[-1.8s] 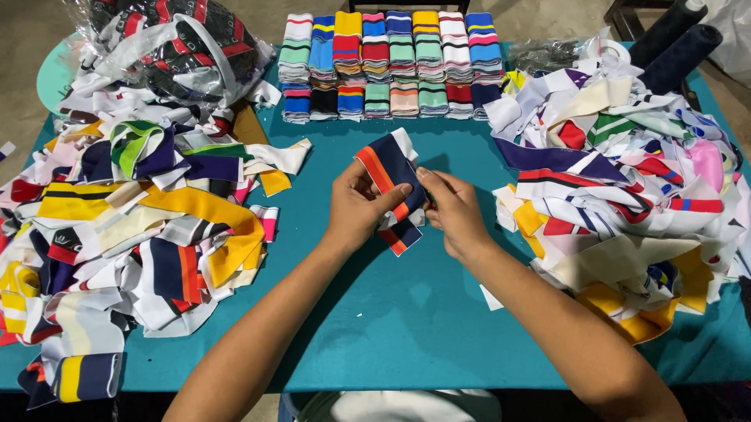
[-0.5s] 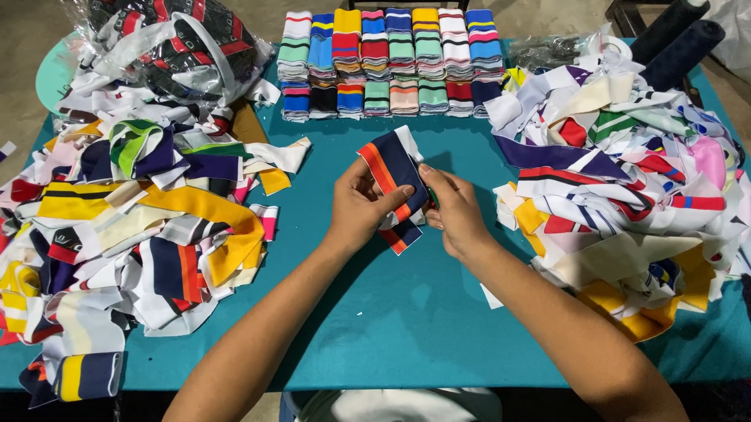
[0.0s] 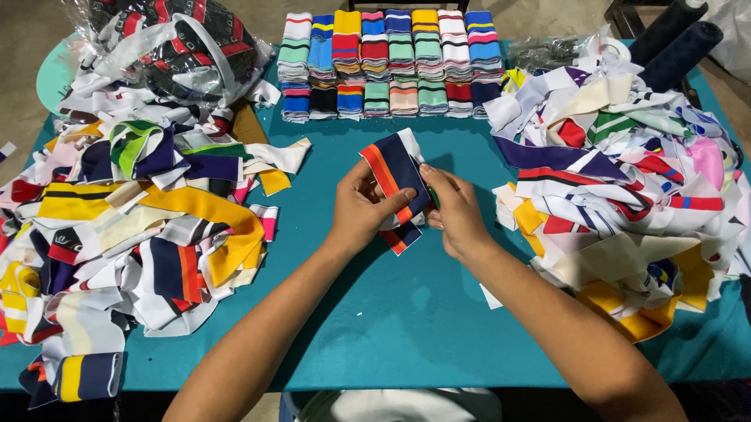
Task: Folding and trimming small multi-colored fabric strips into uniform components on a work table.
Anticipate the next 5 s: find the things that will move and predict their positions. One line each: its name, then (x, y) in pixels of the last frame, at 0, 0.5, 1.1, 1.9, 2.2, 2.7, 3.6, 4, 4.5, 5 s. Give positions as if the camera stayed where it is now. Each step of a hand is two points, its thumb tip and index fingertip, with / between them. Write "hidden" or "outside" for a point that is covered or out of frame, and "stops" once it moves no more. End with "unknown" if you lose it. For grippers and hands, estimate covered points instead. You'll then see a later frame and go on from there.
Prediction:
navy, orange and white striped fabric strip: (395, 177) (397, 177) (399, 179) (400, 182) (405, 184) (407, 184) (407, 189) stops
black thread snips: (424, 178) (425, 180) (423, 176) (428, 181) (432, 180) (432, 180) (433, 185) (435, 186) (433, 188) (462, 154)
left hand: (415, 193)/(401, 160) (415, 194)/(401, 162) (416, 197)/(402, 163) (420, 204)/(407, 168) (426, 209)/(415, 172) (428, 210)/(417, 173) (427, 217)/(419, 181) (428, 220)/(420, 185) (429, 217)/(422, 174) (425, 235)/(419, 197)
right hand: (417, 166)/(421, 190) (420, 164)/(420, 188) (418, 163)/(421, 193) (419, 160)/(421, 191) (418, 151)/(417, 185) (417, 158)/(408, 178) (418, 153)/(417, 188) (418, 153)/(423, 194) (421, 167)/(422, 191) (440, 151)/(436, 145)

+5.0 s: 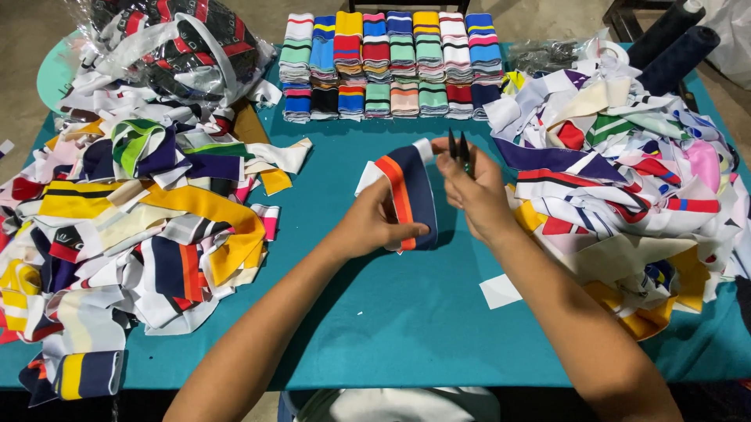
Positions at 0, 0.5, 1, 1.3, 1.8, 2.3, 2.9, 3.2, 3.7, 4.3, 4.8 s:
navy, orange and white striped fabric strip: (408, 192) (401, 204) (368, 193) (377, 201) (396, 211) (390, 194) (387, 180) stops
black thread snips: (461, 156) (432, 181) (421, 211) (429, 203) (430, 185) (448, 163) (419, 187) stops
left hand: (425, 236)/(419, 198) (419, 234)/(418, 188) (342, 146)/(348, 174) (345, 136)/(350, 174) (398, 176)/(397, 218) (378, 155)/(378, 181) (405, 183)/(394, 177) (411, 186)/(398, 172) (410, 190)/(397, 174) (416, 193)/(403, 173) (414, 193)/(399, 168)
right hand: (439, 153)/(436, 147) (403, 195)/(413, 195) (401, 236)/(400, 227) (405, 229)/(400, 216) (398, 203)/(418, 203) (430, 158)/(425, 164) (423, 170)/(418, 215) (421, 169)/(420, 211) (420, 174)/(424, 213) stops

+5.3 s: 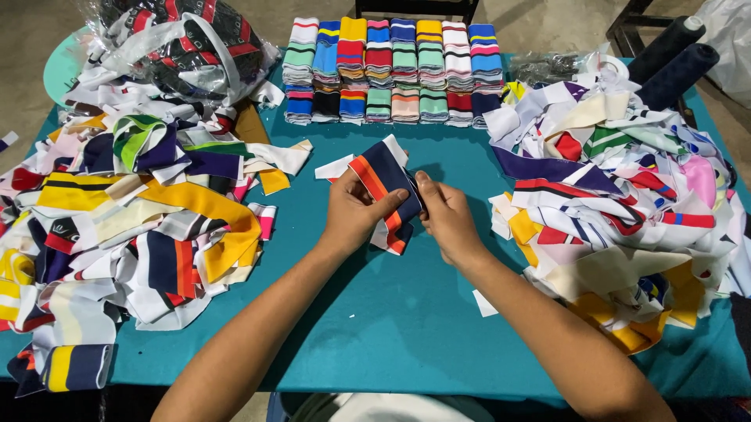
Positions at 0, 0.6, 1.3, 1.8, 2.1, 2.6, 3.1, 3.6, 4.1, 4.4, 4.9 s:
navy, orange and white striped fabric strip: (386, 183) (389, 186) (394, 189) (394, 189) (395, 189) (394, 188) (400, 193) (398, 193) (400, 198) (401, 198) (388, 190)
black thread snips: (418, 191) (418, 192) (417, 180) (417, 178) (418, 177) (419, 178) (422, 178) (421, 181) (424, 184) (424, 185) (437, 164)
left hand: (404, 193)/(392, 166) (407, 198)/(396, 171) (415, 205)/(402, 177) (414, 205)/(403, 179) (416, 208)/(404, 179) (410, 205)/(400, 170) (420, 215)/(411, 177) (415, 213)/(407, 174) (420, 228)/(418, 189) (419, 229)/(418, 186) (412, 206)/(398, 160)
right hand: (419, 173)/(423, 211) (421, 174)/(425, 213) (421, 173)/(424, 214) (420, 173)/(423, 212) (419, 173)/(425, 215) (414, 166)/(425, 212) (416, 160)/(425, 208) (415, 161)/(424, 208) (422, 167)/(419, 209) (425, 169)/(422, 208) (446, 159)/(425, 181)

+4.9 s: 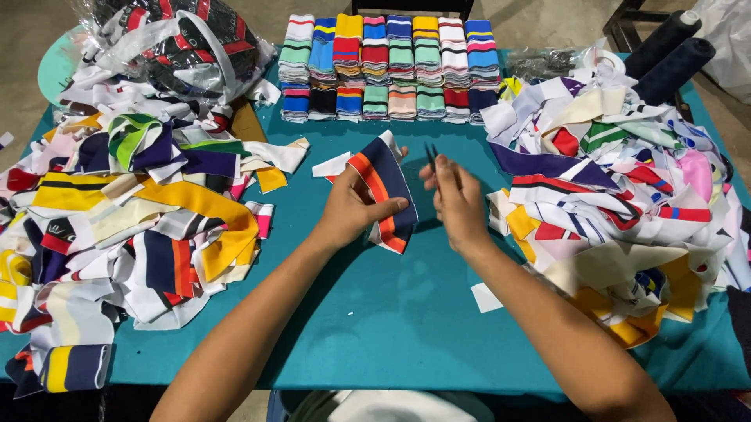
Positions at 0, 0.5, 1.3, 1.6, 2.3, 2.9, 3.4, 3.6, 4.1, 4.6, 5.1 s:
navy, orange and white striped fabric strip: (386, 188) (393, 193) (397, 210) (391, 222) (386, 202) (389, 210) (388, 202) (390, 207) (382, 197) (379, 190) (379, 187)
black thread snips: (434, 162) (435, 174) (446, 170) (423, 186) (424, 180) (428, 175) (419, 164) (421, 168) (410, 167) (394, 169) (396, 169)
left hand: (410, 204)/(396, 157) (420, 241)/(408, 214) (361, 155)/(376, 188) (383, 171)/(380, 217) (382, 167)/(375, 175) (380, 166)/(374, 188) (384, 152)/(382, 169) (398, 171)/(388, 174) (370, 145)/(364, 168) (377, 144)/(380, 144) (384, 164)/(376, 149)
right hand: (443, 156)/(422, 178) (408, 185)/(414, 191) (418, 187)/(406, 159) (399, 203)/(389, 179) (392, 194)/(401, 181) (398, 183)/(399, 184) (397, 173)/(403, 177) (396, 177)/(408, 188) (422, 151)/(395, 164) (409, 162)/(399, 194) (410, 166)/(397, 192)

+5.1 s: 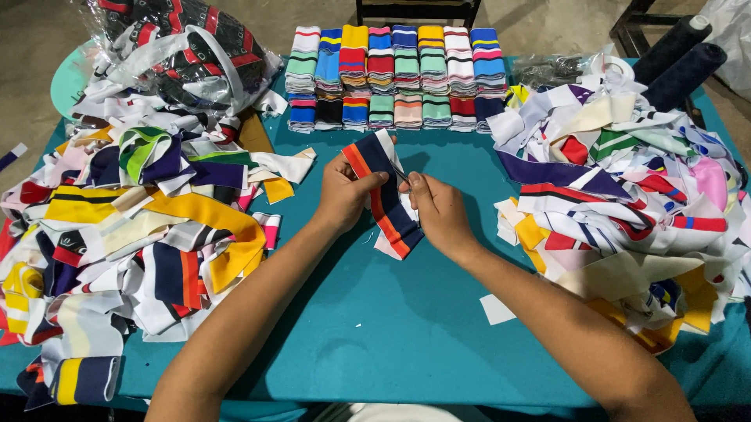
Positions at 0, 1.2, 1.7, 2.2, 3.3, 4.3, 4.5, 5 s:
navy, orange and white striped fabric strip: (385, 195) (391, 187) (390, 184) (393, 187) stops
black thread snips: (401, 176) (412, 173) (412, 171) (414, 175) (418, 168) stops
left hand: (390, 171)/(381, 157) (400, 189)/(390, 172) (401, 187)/(392, 171) (406, 189)/(395, 180) (409, 189)/(399, 177) (414, 207)/(409, 178) (414, 209)/(409, 181) (412, 201)/(407, 171)
right hand: (416, 173)/(403, 199) (419, 165)/(414, 202) (421, 164)/(416, 202) (421, 165)/(416, 202) (424, 162)/(420, 201) stops

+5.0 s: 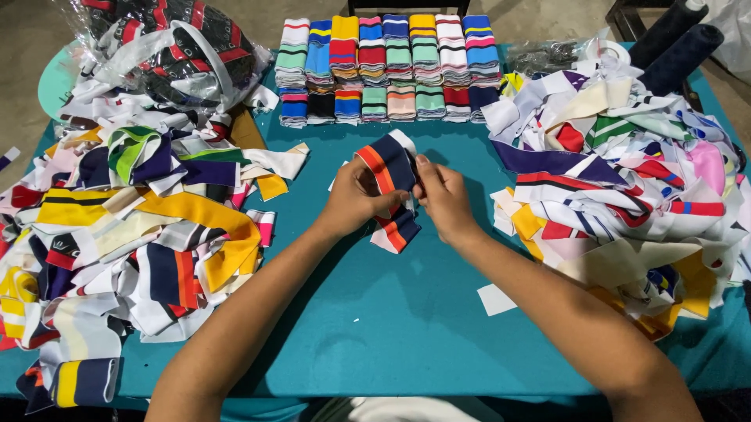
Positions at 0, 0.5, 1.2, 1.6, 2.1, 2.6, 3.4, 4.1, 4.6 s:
navy, orange and white striped fabric strip: (391, 179) (395, 183) (393, 193) (386, 191) (384, 191) (383, 195) (383, 201) (384, 191) (385, 191)
black thread snips: (414, 164) (433, 159) (424, 158) (418, 157) (401, 170) (401, 174) (396, 179) (401, 169) hidden
left hand: (405, 195)/(399, 164) (415, 220)/(415, 177) (360, 143)/(408, 177) (381, 158)/(378, 159) (396, 175)/(380, 161) (382, 158)/(380, 165) (370, 149)/(368, 174) (389, 172)/(378, 164) (396, 173)/(383, 171)
right hand: (420, 153)/(417, 194) (406, 160)/(411, 162) (401, 173)/(415, 176) (433, 149)/(411, 170) (413, 156)/(412, 199) (409, 163)/(406, 198) (400, 160)/(399, 197) (407, 159)/(408, 198) (405, 158)/(409, 198)

